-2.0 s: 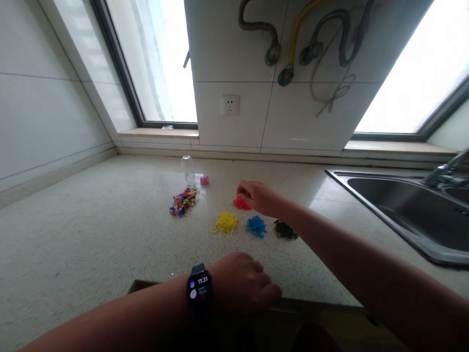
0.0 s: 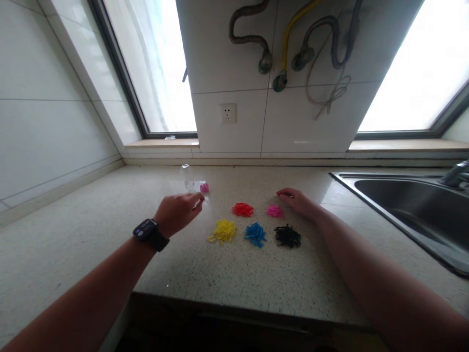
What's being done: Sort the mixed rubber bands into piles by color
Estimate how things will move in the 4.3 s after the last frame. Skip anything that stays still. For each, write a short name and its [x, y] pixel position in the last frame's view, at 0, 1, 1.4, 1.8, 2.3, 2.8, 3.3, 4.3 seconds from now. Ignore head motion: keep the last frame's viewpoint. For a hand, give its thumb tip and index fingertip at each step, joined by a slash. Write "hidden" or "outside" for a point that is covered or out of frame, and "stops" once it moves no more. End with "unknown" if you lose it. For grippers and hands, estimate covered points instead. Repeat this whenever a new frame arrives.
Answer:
yellow rubber band: hidden hidden hidden [192, 204] [209, 224] [211, 233] hidden hidden
left hand: [203, 204]/[203, 203] [192, 208]/[188, 209] [194, 208]/[188, 209] [191, 206]/[188, 207] [207, 221]/[207, 220] [209, 231]/[208, 232] [210, 234]/[208, 233] [259, 317]/[241, 309]

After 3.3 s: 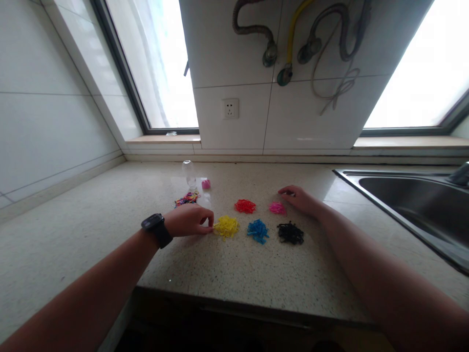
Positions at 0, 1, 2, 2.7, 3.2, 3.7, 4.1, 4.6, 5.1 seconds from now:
yellow rubber band: hidden hidden hidden [196, 203] [197, 204] [200, 202] [223, 202] [252, 223] [250, 233]
blue rubber band: hidden hidden hidden hidden hidden hidden [227, 200] [258, 222] [257, 230]
left hand: [212, 230]/[210, 229] [262, 313]/[243, 305] [255, 302]/[237, 299] [256, 302]/[237, 299] [257, 302]/[239, 298] [257, 303]/[240, 299] [256, 275]/[244, 278] [247, 233]/[245, 228] [248, 234]/[245, 235]
right hand: [282, 195]/[278, 194] [282, 196]/[278, 194] [199, 207]/[200, 207] [201, 206]/[201, 207] [203, 205]/[202, 205] [206, 201]/[205, 201] [228, 203]/[228, 202] [259, 224]/[261, 223] [260, 231]/[262, 229]

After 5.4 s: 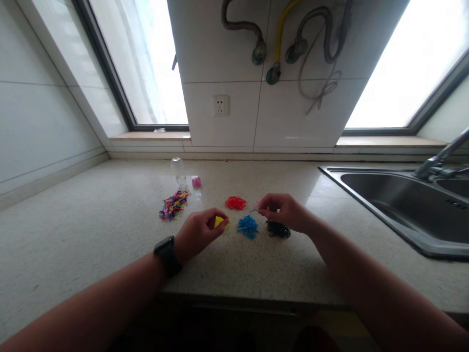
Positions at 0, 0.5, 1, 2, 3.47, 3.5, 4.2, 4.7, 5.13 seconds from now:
yellow rubber band: [228, 224] [219, 218] [217, 218] hidden hidden hidden hidden hidden hidden
left hand: [227, 223]/[225, 222] [217, 219]/[217, 217] [214, 218]/[217, 217] [214, 218]/[217, 220] [215, 220]/[217, 221] [214, 218]/[216, 219] [181, 197]/[176, 199] [182, 200]/[176, 201] [182, 199]/[176, 204]
right hand: [258, 213]/[260, 213] [261, 214]/[262, 215] [261, 212]/[263, 212] [261, 212]/[259, 212] [275, 190]/[271, 191] stops

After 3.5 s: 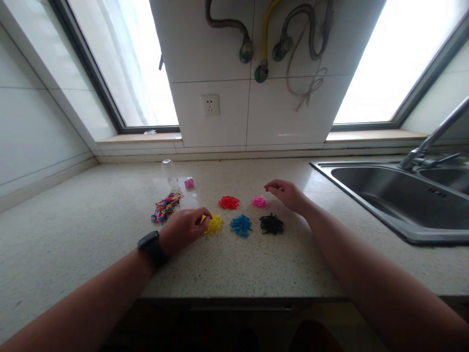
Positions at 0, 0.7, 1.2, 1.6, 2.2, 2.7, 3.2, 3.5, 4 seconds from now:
yellow rubber band: hidden hidden hidden hidden hidden hidden [168, 199] [183, 202] [207, 217]
left hand: [207, 219]/[209, 219] [173, 200]/[169, 202] [174, 203]/[169, 204] [174, 202]/[169, 207] [168, 207]/[166, 210] [171, 203]/[166, 207] [172, 198]/[167, 204] [185, 199]/[183, 205] [208, 217]/[206, 219]

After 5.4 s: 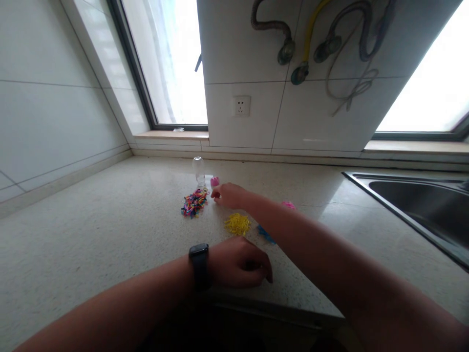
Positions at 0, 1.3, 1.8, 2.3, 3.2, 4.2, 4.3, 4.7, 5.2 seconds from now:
black rubber band: hidden [269, 191] [312, 224] hidden hidden hidden hidden hidden hidden
left hand: [262, 275]/[270, 284] [263, 278]/[270, 287] [264, 279]/[271, 289] [263, 279]/[271, 290] [263, 276]/[270, 285] [205, 194]/[205, 190] [206, 194]/[206, 190] [206, 195]/[205, 194] [203, 193]/[201, 194]
right hand: [217, 200]/[212, 199] [272, 196]/[272, 197] [319, 229]/[319, 230] [311, 210]/[309, 212] [315, 199]/[313, 202] stops

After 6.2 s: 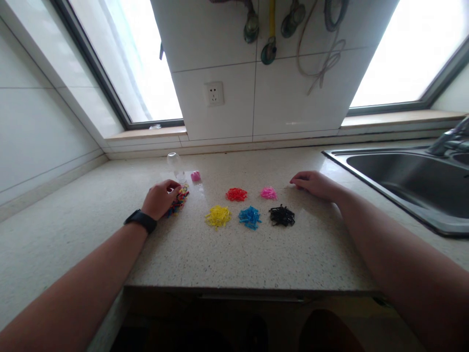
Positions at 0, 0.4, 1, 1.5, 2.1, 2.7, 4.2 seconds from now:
pink rubber band: [180, 188] [208, 190] [240, 220] [254, 207] [277, 193] hidden hidden
left hand: [181, 187]/[180, 188] [206, 191]/[206, 190] [236, 221]/[237, 220] [236, 224]/[237, 223] [235, 229]/[236, 229] [235, 229]/[236, 230] [180, 190]/[186, 190]
right hand: [291, 181]/[291, 186] [284, 181]/[283, 183] [250, 224]/[248, 221] [259, 211]/[258, 210] [279, 192]/[280, 192] [282, 188]/[281, 190] [281, 188]/[281, 190]

